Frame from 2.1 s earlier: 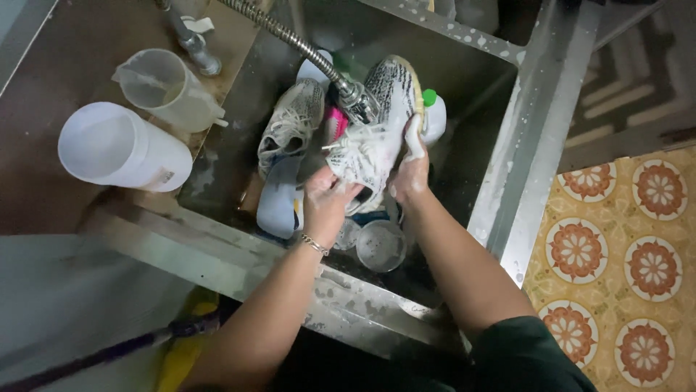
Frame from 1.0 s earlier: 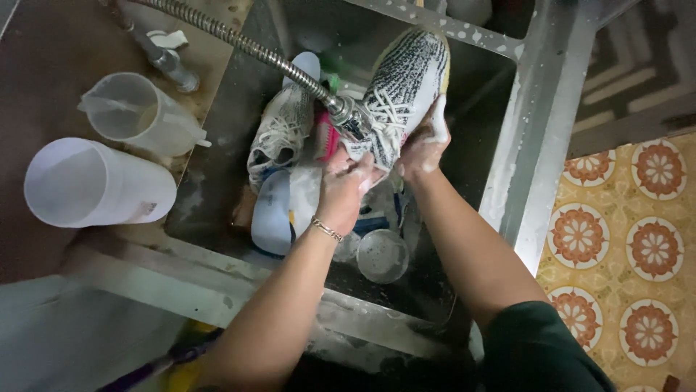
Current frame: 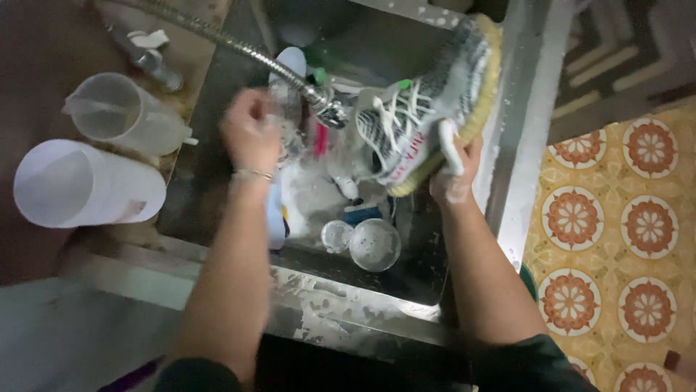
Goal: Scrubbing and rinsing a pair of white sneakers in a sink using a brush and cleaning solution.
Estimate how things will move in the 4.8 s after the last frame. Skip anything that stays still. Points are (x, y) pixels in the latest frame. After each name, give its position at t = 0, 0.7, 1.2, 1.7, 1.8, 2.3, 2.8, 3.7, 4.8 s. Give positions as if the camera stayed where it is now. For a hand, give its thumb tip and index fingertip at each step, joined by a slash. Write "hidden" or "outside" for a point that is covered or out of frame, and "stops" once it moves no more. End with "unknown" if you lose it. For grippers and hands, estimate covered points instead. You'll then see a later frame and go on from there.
white striped sneaker with yellow sole: (430, 111) (453, 146) (375, 200) (269, 234) (295, 256) (332, 309) (368, 327) (386, 366) (383, 360)
white-handled brush: (344, 183) (344, 183) (344, 183) (344, 183) (344, 179) (345, 164) (511, 364) outside outside
left hand: (271, 100)/(271, 98) (180, 77)/(168, 49) (311, 209)/(293, 215) (281, 273)/(246, 286) (286, 294)/(256, 308) (317, 339)/(303, 340) (368, 361)/(360, 334) (380, 344)/(370, 357) (376, 337)/(359, 354)
right hand: (441, 123)/(458, 104) (471, 211)/(479, 169) (397, 181)/(401, 164) (339, 191)/(339, 178) (347, 197)/(346, 175) (347, 178)/(353, 169) (513, 306)/(522, 278) (462, 337)/(461, 320) (463, 307)/(463, 318)

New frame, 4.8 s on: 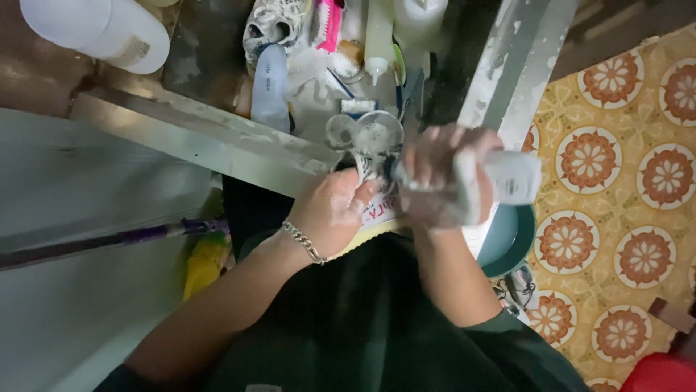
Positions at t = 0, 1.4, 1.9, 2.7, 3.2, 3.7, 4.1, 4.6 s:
white striped sneaker with yellow sole: (378, 207) (375, 202) (376, 205) (281, 156) (276, 154) (269, 143) (277, 147) (327, 163)
white-handled brush: (484, 177) (467, 163) (466, 165) (351, 76) (311, 90) stops
blue scrub brush: (359, 107) (359, 107) (359, 107) hidden hidden hidden (378, 135) (361, 151)
left hand: (373, 184)/(356, 203) (373, 182)/(360, 202) (374, 193)/(357, 205) (253, 196)/(230, 214) (272, 194)/(257, 199) (277, 175)/(262, 199) (280, 177)/(260, 203) (336, 173)/(322, 191)
right hand: (462, 142)/(461, 158) (441, 151)/(436, 152) (423, 145)/(444, 135) (363, 94)/(362, 80) (357, 121)/(365, 113) (380, 145)/(380, 135) (392, 144)/(388, 129) (357, 142)/(371, 145)

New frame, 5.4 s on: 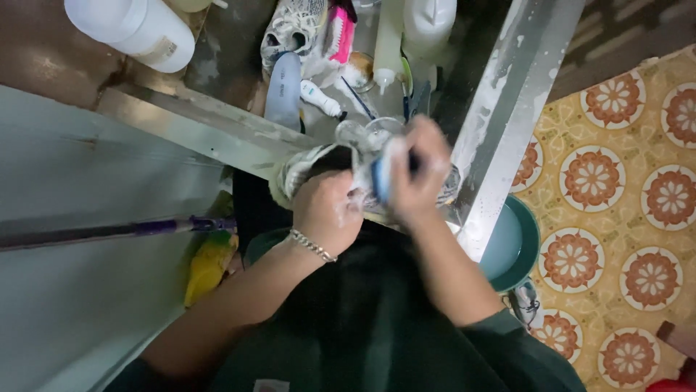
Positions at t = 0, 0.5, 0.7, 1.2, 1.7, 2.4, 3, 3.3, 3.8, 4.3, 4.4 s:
white striped sneaker with yellow sole: (353, 174) (353, 177) (364, 187) (370, 184) (371, 185) (363, 179) (370, 181) (367, 179) (380, 157) (377, 159) (377, 152)
blue scrub brush: (388, 174) (387, 183) (401, 170) (405, 167) (408, 166) (385, 199) (403, 172) (403, 182) (411, 170) (406, 176) (390, 188)
left hand: (356, 193)/(351, 199) (355, 200)/(358, 200) (356, 207)/(356, 204) (357, 200)/(361, 199) (359, 204)/(359, 205) (367, 208)/(365, 209) (360, 205)/(361, 209) (372, 201)/(369, 203) (367, 195)/(363, 188) (360, 186)/(354, 168) (357, 189)/(351, 171)
right hand: (390, 147)/(397, 157) (393, 150)/(400, 161) (400, 151)/(405, 165) (404, 150)/(411, 154) (407, 152)/(412, 161) (387, 177)/(393, 190) (404, 154)/(407, 167) (411, 156)/(414, 174) (413, 152)/(413, 169) (402, 169)/(406, 172) (397, 174)/(403, 172)

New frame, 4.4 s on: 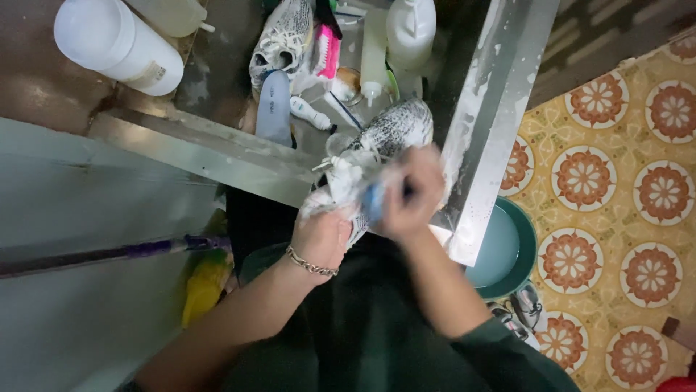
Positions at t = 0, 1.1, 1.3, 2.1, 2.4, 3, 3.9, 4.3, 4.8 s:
white striped sneaker with yellow sole: (368, 163) (346, 177) (322, 163) (293, 161) (301, 161) (359, 147) (357, 153) (357, 163) (358, 156)
blue scrub brush: (380, 198) (427, 148) (428, 124) (380, 147) (368, 153) (367, 199) (353, 223) (388, 192) (355, 234)
left hand: (350, 201)/(343, 183) (330, 205)/(323, 188) (294, 207)/(285, 183) (325, 205)/(300, 187) (331, 214)/(307, 166) (372, 242)/(350, 196) (359, 237)/(356, 181) (364, 249)/(359, 172) (370, 253)/(367, 185)
right hand: (386, 185)/(393, 183) (445, 127)/(439, 140) (461, 89)/(431, 91) (370, 173)/(374, 171) (373, 148)/(375, 147) (370, 174)/(383, 172) (361, 183)/(375, 188) (381, 170)/(397, 176) (358, 195)/(373, 200)

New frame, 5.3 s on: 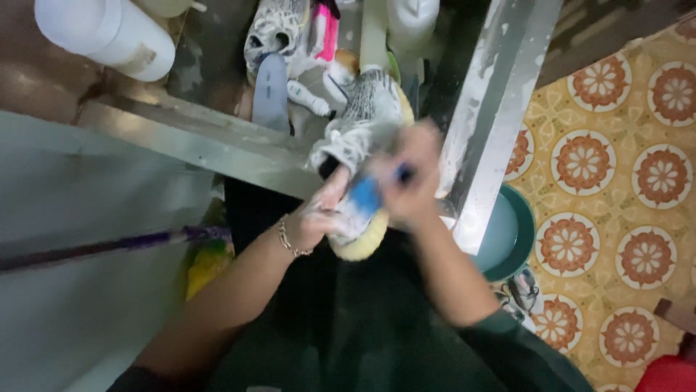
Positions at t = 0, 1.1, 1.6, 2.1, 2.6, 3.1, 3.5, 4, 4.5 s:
white striped sneaker with yellow sole: (361, 150) (370, 180) (360, 165) (291, 154) (289, 166) (342, 200) (385, 210) (366, 206) (333, 169)
blue scrub brush: (372, 192) (414, 177) (402, 178) (375, 131) (387, 139) (408, 152) (395, 172) (378, 184) (446, 173)
left hand: (358, 243)/(368, 162) (319, 180)/(353, 164) (361, 210)/(369, 167) (295, 222)/(312, 189) (294, 174)/(293, 171) (348, 183)/(344, 190) (376, 174)/(375, 176) (366, 156)/(368, 147) (335, 196)/(322, 188)
right hand: (383, 156)/(400, 166) (405, 162)/(417, 171) (413, 158)/(421, 171) (379, 142)/(384, 141) (369, 161)/(374, 161) (425, 132)/(403, 129) (380, 168)/(387, 167) (381, 159)/(392, 163) (407, 185)/(427, 176)

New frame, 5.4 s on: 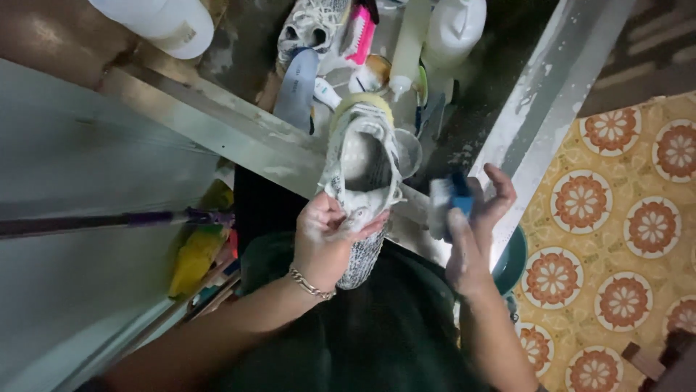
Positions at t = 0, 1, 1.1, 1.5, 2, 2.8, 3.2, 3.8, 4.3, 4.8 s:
white striped sneaker with yellow sole: (361, 185) (372, 174) (371, 174) (375, 171) (382, 170) (379, 171) (377, 183) (380, 167) (379, 175) (381, 183)
blue scrub brush: (452, 204) (389, 201) (416, 186) (369, 215) (369, 218) (378, 213) (423, 183) (384, 199) (403, 189) (456, 191)
left hand: (371, 210)/(355, 214) (373, 216)/(373, 206) (372, 218)/(371, 208) (372, 211)/(372, 202) (386, 214)/(377, 203) (382, 225)/(376, 202) (379, 222)/(379, 197) (374, 215)/(373, 186) (373, 215)/(375, 184) (367, 215)/(365, 189)
right hand: (440, 215)/(479, 174) (377, 220)/(387, 202) (392, 204)/(402, 192) (367, 223)/(375, 210) (370, 223)/(377, 212) (376, 217)/(379, 201) (414, 196)/(421, 188) (383, 208)/(392, 204) (387, 206)/(397, 198) (447, 208)/(458, 201)

